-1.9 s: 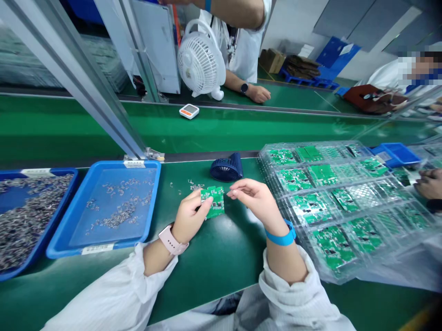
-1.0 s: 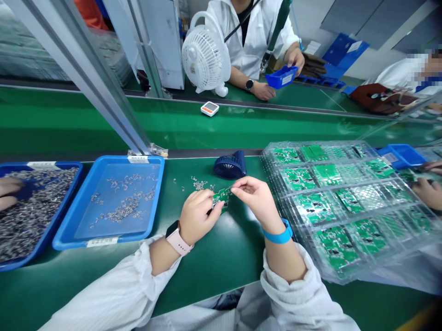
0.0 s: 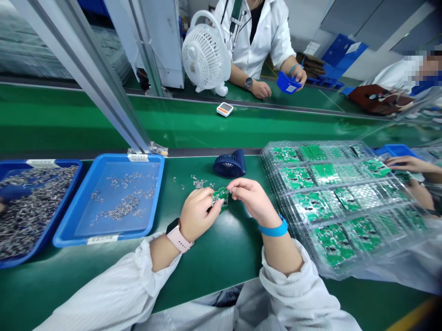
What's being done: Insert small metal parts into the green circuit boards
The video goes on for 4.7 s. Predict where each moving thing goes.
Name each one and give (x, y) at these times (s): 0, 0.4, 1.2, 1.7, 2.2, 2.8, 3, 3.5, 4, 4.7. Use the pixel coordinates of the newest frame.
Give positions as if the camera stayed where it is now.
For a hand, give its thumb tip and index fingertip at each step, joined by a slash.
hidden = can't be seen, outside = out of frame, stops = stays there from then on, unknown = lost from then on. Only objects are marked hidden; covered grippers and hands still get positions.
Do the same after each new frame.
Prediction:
green circuit board: (220, 196) (220, 193) (218, 191) (218, 193) (220, 191) (385, 218) (396, 197) (351, 201) (345, 201) (345, 201)
left hand: (221, 199)/(215, 211) (221, 198)/(214, 210) (220, 197)/(216, 207) (221, 200)/(217, 207) (220, 198)/(216, 206) (219, 207)/(230, 201) stops
right hand: (231, 190)/(229, 189) (230, 188)/(230, 186) (227, 186)/(229, 184) (225, 187)/(226, 186) (225, 187)/(225, 183) (391, 212)/(389, 207) (403, 192)/(400, 189) (345, 191)/(341, 181) (372, 191)/(362, 188) (328, 174)/(333, 175)

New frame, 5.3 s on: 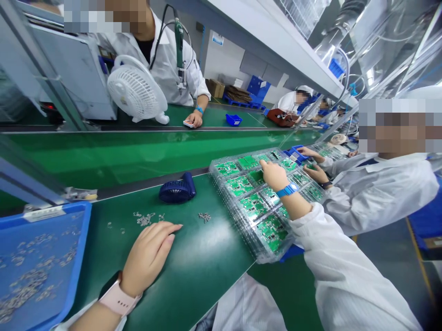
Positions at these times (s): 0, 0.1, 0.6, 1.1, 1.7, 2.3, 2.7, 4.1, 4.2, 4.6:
green circuit board: (258, 176) (260, 176) (204, 220) (141, 215) (145, 215) (149, 217) (145, 217) (148, 224) stops
left hand: (172, 236)/(181, 229) (171, 235)/(181, 228) (155, 230)/(169, 224) (128, 216)/(133, 222) (134, 217)/(139, 222) (139, 218)/(140, 228) (139, 218)/(142, 226) (144, 219)/(153, 225) (143, 219)/(151, 227) (141, 219)/(146, 231)
right hand: (267, 171)/(263, 166) (269, 172)/(265, 170) (225, 222)/(211, 221) (163, 223)/(161, 223) (161, 229)/(165, 226) (164, 228)/(166, 228) (168, 213)/(170, 212) (166, 222)/(168, 214) (167, 222)/(169, 214) (165, 223)/(165, 221)

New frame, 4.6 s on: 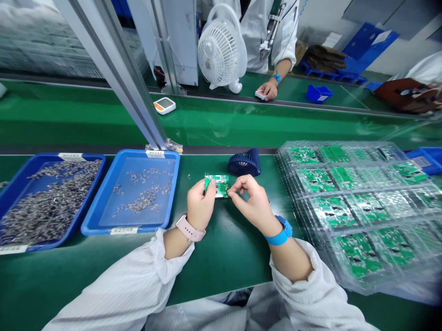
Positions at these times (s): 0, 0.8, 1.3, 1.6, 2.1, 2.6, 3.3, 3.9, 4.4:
right hand: (233, 192)/(235, 190) (229, 196)/(225, 196) (235, 191)/(234, 189) (265, 194)/(263, 191) (261, 186)/(260, 188) (254, 186)/(253, 188) (254, 187)/(252, 187) (244, 213)/(241, 213) (238, 211)/(235, 213)

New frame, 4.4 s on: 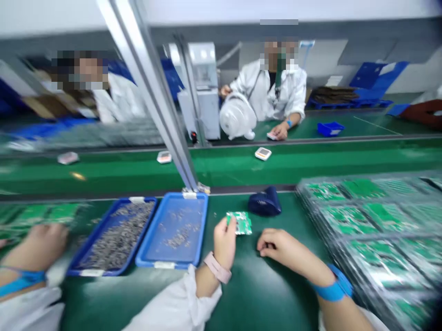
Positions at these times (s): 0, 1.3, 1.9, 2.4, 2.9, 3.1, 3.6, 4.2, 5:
green circuit board: (239, 222) (246, 224) (245, 224) (248, 224) (328, 272) outside (414, 213) (391, 216) (391, 216)
left hand: (234, 214)/(233, 228) (238, 227)/(244, 227) (240, 228)/(243, 233) (241, 230)/(244, 233) (253, 253)/(263, 236) (245, 231)/(255, 228) (243, 227)/(254, 228) (244, 228)/(254, 229) (233, 213)/(236, 214)
right hand: (261, 251)/(258, 252) (256, 229)/(257, 230) (254, 230)/(256, 229) (253, 231)/(257, 225) (325, 267)/(315, 260) outside (420, 200)/(412, 198) (383, 209)/(390, 210) (247, 234)/(245, 229)

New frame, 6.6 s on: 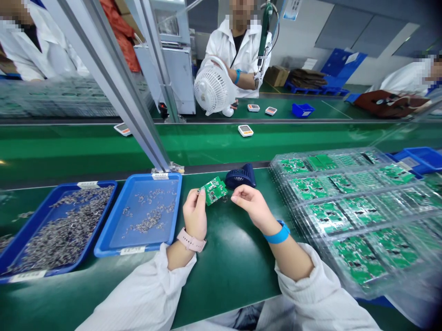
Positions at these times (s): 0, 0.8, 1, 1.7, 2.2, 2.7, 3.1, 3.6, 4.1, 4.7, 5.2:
green circuit board: (215, 190) (225, 204) (226, 203) (228, 203) (230, 204) (230, 206) (223, 199) (225, 202) stops
left hand: (203, 190)/(207, 199) (226, 210)/(226, 196) (227, 210)/(226, 195) (228, 211)/(228, 196) (228, 213)/(233, 199) (228, 214)/(233, 201) (224, 207)/(223, 193) (226, 208)/(225, 194) (226, 209)/(225, 194) (227, 210)/(227, 195) (229, 211)/(229, 197)
right hand: (230, 197)/(233, 198) (233, 197)/(235, 197) (234, 196)/(238, 196) (236, 198)/(241, 187) (240, 199)/(234, 187) (236, 198)/(232, 187) (235, 195)/(233, 195) stops

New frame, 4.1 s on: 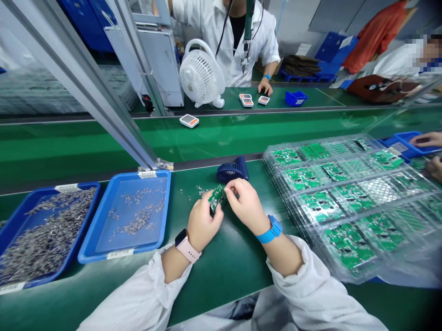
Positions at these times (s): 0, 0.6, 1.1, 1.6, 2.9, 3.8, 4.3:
right hand: (228, 189)/(226, 193) (228, 189)/(227, 193) (226, 191)/(223, 193) (227, 191)/(224, 195) (230, 194)/(234, 205) (231, 192)/(232, 199) (249, 199)/(245, 194)

